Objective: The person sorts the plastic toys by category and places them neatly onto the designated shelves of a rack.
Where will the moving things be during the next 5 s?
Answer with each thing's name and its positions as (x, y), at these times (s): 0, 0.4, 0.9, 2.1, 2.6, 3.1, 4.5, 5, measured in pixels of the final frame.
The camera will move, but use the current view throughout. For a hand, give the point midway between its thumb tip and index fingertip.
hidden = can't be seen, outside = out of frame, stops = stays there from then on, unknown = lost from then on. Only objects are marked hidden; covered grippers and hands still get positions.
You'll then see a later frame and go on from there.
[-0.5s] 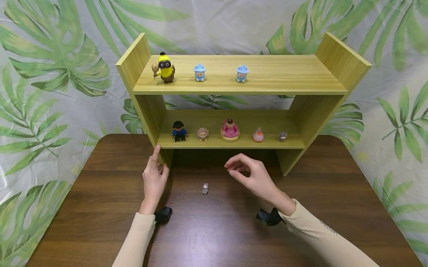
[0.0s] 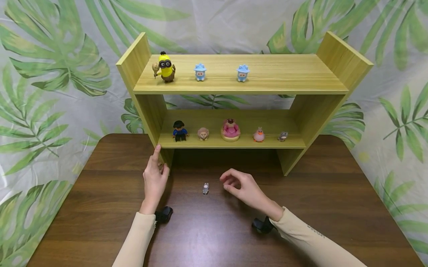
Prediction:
small gray bunny figurine: (206, 188) (206, 188) (206, 188) (206, 189) (211, 186) (221, 180) (248, 153) (266, 136)
right hand: (225, 183) (220, 187) (212, 188) (207, 189) (212, 185) (220, 180) (248, 155) (265, 137)

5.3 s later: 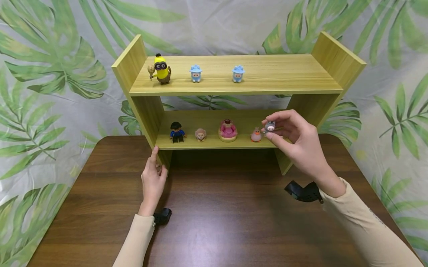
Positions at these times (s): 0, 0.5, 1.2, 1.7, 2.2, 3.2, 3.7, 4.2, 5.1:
small gray bunny figurine: (270, 128) (277, 114) (286, 89) (287, 74) (283, 70) stops
right hand: (270, 129) (278, 115) (285, 89) (286, 73) (282, 69) (281, 70) (292, 68) (310, 85) (287, 143)

